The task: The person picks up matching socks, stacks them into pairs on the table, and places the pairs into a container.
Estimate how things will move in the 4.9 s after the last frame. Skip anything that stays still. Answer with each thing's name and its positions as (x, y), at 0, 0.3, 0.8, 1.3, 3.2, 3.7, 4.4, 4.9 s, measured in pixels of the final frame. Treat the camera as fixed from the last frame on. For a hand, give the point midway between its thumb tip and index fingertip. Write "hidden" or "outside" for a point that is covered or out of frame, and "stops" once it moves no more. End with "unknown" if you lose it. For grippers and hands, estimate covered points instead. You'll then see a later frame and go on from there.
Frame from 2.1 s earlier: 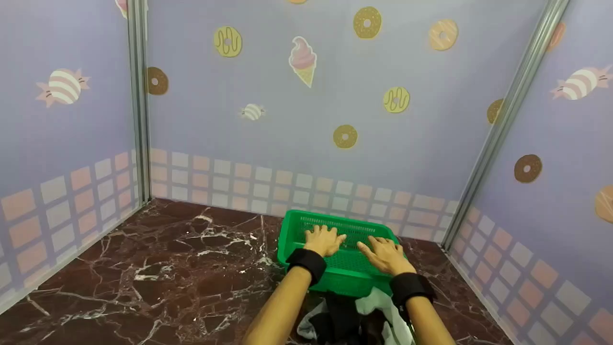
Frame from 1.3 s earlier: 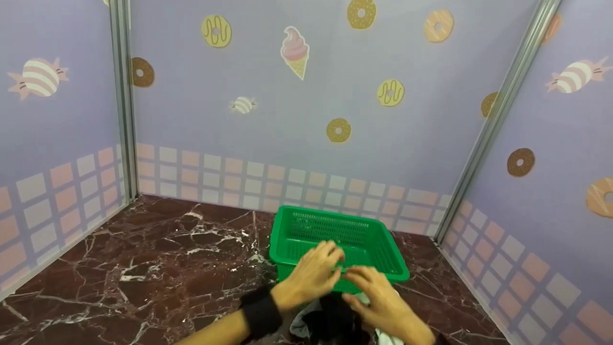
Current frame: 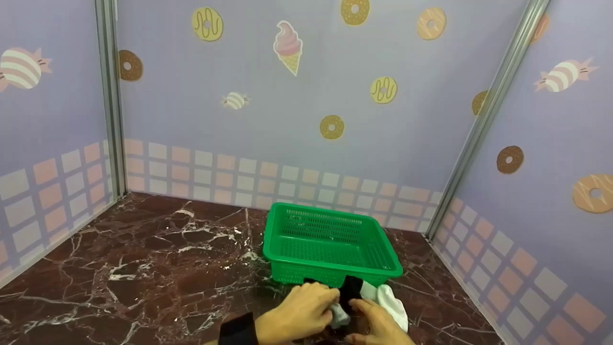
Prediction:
gray sock: (339, 314) (343, 306) (351, 309) (370, 337) hidden hidden hidden hidden
left hand: (327, 306) (333, 286) (332, 285) (332, 331) outside outside (294, 299) (288, 302)
right hand: (343, 314) (343, 314) (364, 319) (382, 327) unknown

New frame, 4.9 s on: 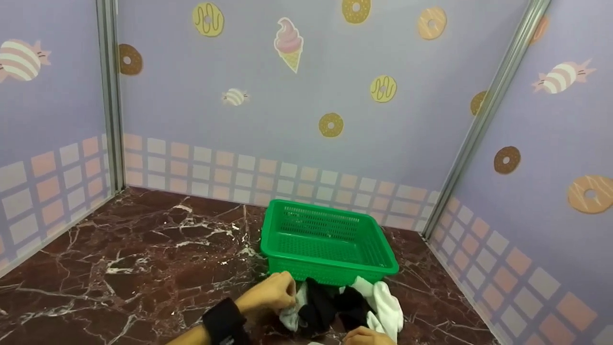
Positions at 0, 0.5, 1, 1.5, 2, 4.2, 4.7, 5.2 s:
gray sock: hidden (319, 344) (319, 344) hidden hidden hidden hidden outside
gray sock: (292, 311) (318, 261) (348, 284) (345, 292) (346, 301) outside (339, 344) (338, 341)
left hand: (285, 298) (311, 261) (332, 288) (320, 261) (321, 273) (320, 341) outside outside
right hand: (342, 344) (340, 301) (349, 278) (361, 284) (363, 305) (357, 342) unknown

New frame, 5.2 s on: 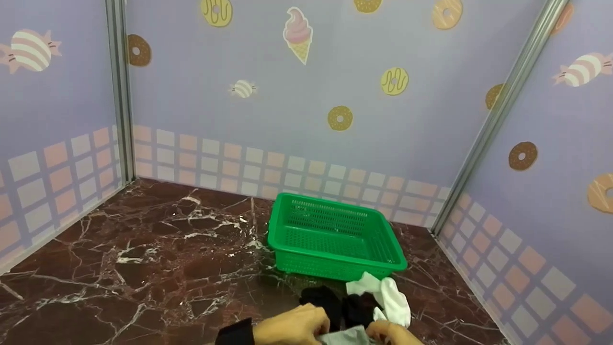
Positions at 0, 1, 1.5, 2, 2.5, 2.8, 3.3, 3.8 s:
gray sock: (345, 340) (335, 222) (330, 244) (330, 248) stops
gray sock: (345, 336) (335, 218) (330, 241) (330, 247) stops
left hand: (323, 339) (311, 206) (313, 225) (313, 232) (316, 232) (321, 226) (321, 270) (312, 284)
right hand: (363, 336) (354, 222) (342, 243) (339, 243) (339, 241) (335, 227) (331, 244) (323, 272)

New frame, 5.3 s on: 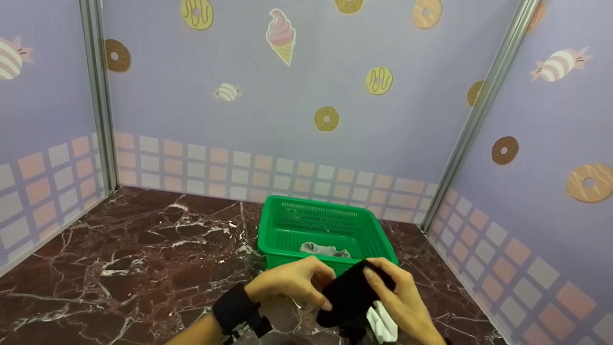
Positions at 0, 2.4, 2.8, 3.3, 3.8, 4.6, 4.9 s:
black sock: (353, 331) (353, 331) (342, 317) (343, 304) (332, 304) (343, 315) (357, 319)
left hand: (331, 297) (318, 315) (317, 314) (315, 306) (323, 299) (330, 293) (327, 292)

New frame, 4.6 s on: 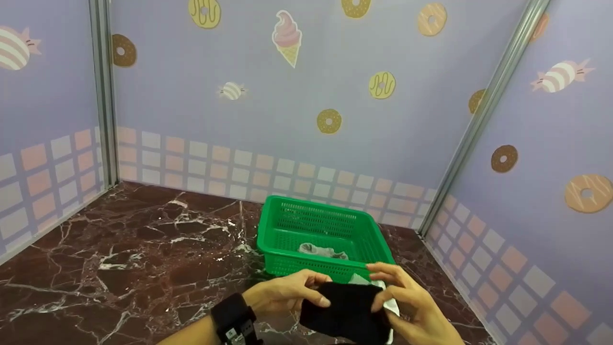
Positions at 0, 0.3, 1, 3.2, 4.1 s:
black sock: hidden hidden hidden (337, 341) (341, 289)
black sock: (345, 311) (355, 316) (348, 327) (337, 338) (341, 285)
left hand: (328, 294) (325, 293) (323, 306) (304, 341) (313, 265)
right hand: (374, 306) (394, 310) (387, 325) outside (372, 296)

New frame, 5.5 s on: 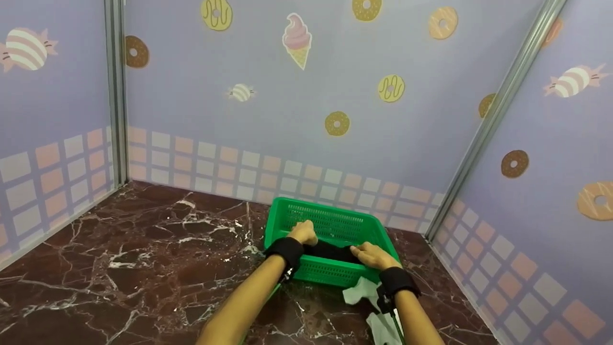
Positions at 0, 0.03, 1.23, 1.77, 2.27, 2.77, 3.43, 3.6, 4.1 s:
white sock: (365, 292) (365, 292) (364, 295) (373, 310) (364, 316) (371, 320) (357, 331) (346, 337) outside
left hand: (307, 233) (308, 233) (346, 271) (356, 273) (362, 302) (341, 309) (326, 297) (325, 312) (313, 341)
right hand: (350, 249) (350, 249) (357, 286) (361, 289) (379, 295) (398, 306) (392, 336) unknown

